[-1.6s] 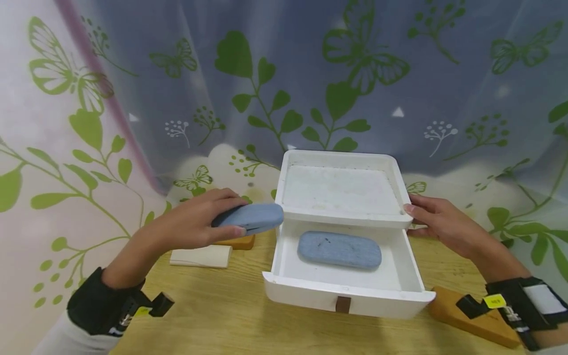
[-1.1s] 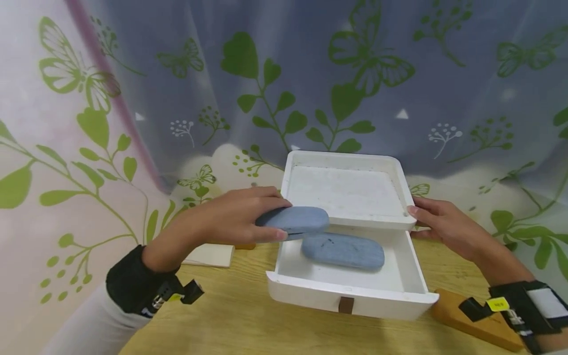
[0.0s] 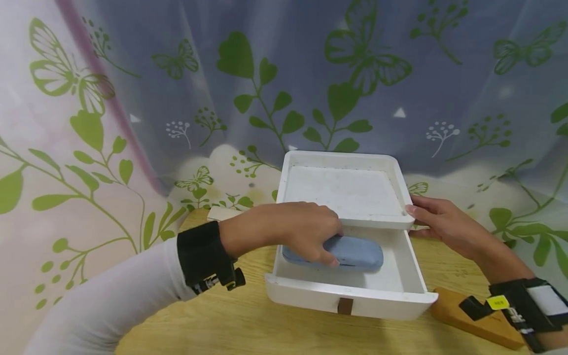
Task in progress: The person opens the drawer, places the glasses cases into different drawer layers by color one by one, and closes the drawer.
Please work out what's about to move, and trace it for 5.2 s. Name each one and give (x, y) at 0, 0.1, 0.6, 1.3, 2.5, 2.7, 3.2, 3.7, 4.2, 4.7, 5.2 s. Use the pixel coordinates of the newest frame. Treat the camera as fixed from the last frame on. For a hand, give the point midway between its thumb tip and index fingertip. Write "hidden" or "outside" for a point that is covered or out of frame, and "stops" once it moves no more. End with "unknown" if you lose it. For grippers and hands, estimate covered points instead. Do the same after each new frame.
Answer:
blue glasses case: (330, 251) (333, 255) (334, 272) (333, 270) (331, 268) stops
blue glasses case with dark marks: (357, 249) (357, 249) (357, 249) (354, 242) (346, 241) stops
left hand: (330, 251) (331, 255) (326, 266) (330, 269) (336, 250) (331, 253) (324, 280) (327, 312) (326, 313) (335, 318) (345, 314)

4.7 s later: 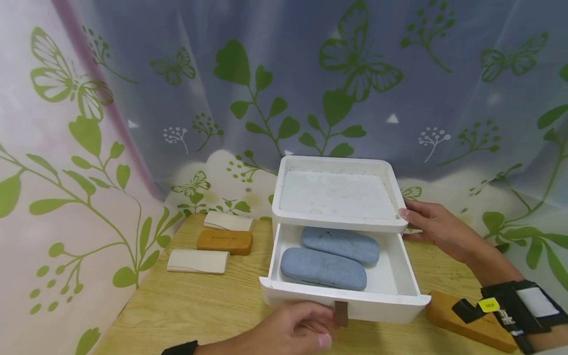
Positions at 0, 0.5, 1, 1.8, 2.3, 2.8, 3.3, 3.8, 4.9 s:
blue glasses case: (324, 268) (324, 268) (324, 268) (323, 261) (323, 248) (322, 236) hidden hidden hidden
white drawer with brown tab: (342, 288) (342, 288) (342, 288) (341, 279) (341, 264) (340, 252) (339, 245) (339, 242) (337, 240)
left hand: (330, 321) (340, 316) (343, 312) (340, 300) (340, 285) (339, 268) (338, 258) (338, 250) (325, 251)

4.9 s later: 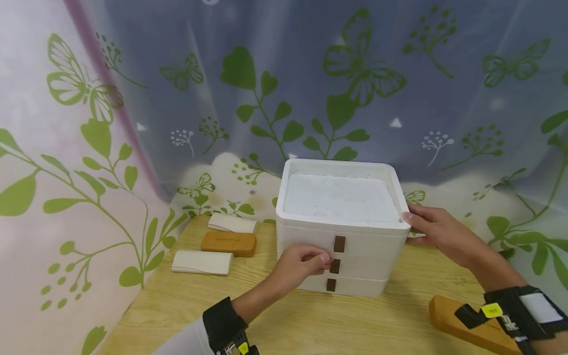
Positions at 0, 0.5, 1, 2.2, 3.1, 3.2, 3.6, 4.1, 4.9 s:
white drawer with brown tab: (336, 265) (336, 265) (334, 265) (335, 266) (335, 275) (335, 276) (336, 280) (337, 284) (338, 289)
left hand: (328, 254) (322, 264) (329, 266) (334, 269) (334, 284) (334, 286) (334, 292) (334, 299) (336, 307)

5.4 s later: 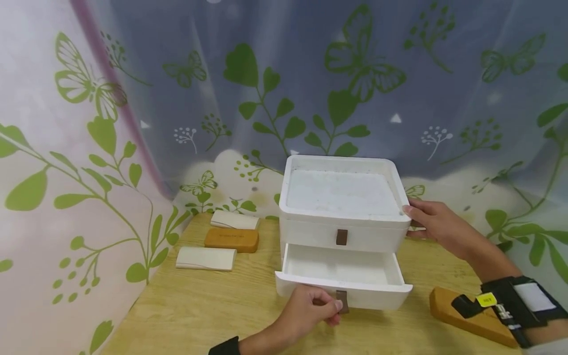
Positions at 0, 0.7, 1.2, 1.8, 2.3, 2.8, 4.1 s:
white drawer with brown tab: (342, 281) (342, 285) (343, 290) (343, 295) stops
left hand: (339, 302) (339, 310) (338, 318) (338, 325) (340, 329) (321, 314) (242, 234)

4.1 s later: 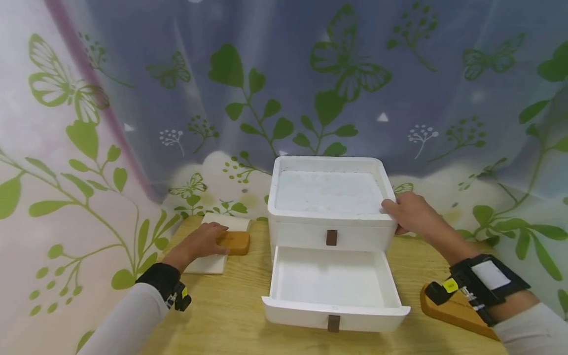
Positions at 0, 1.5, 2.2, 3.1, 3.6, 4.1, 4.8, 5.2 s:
orange-brown glasses case: (225, 242) (226, 241) (220, 233) (227, 240) (268, 250) (320, 271) (325, 283) (325, 282)
left hand: (233, 237) (238, 237) (235, 231) (241, 235) (281, 246) (324, 267) (327, 284) (327, 283)

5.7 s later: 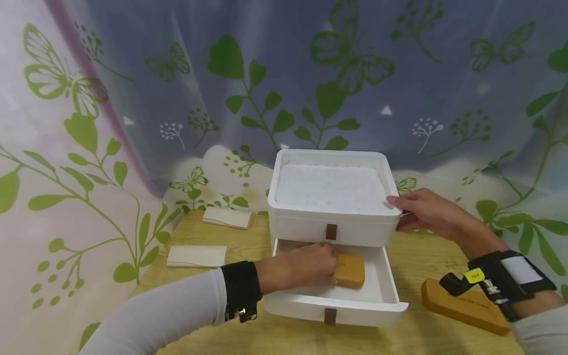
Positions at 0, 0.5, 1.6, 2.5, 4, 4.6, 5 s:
left hand: (330, 268) (330, 266) (319, 217) (274, 185) (278, 190) stops

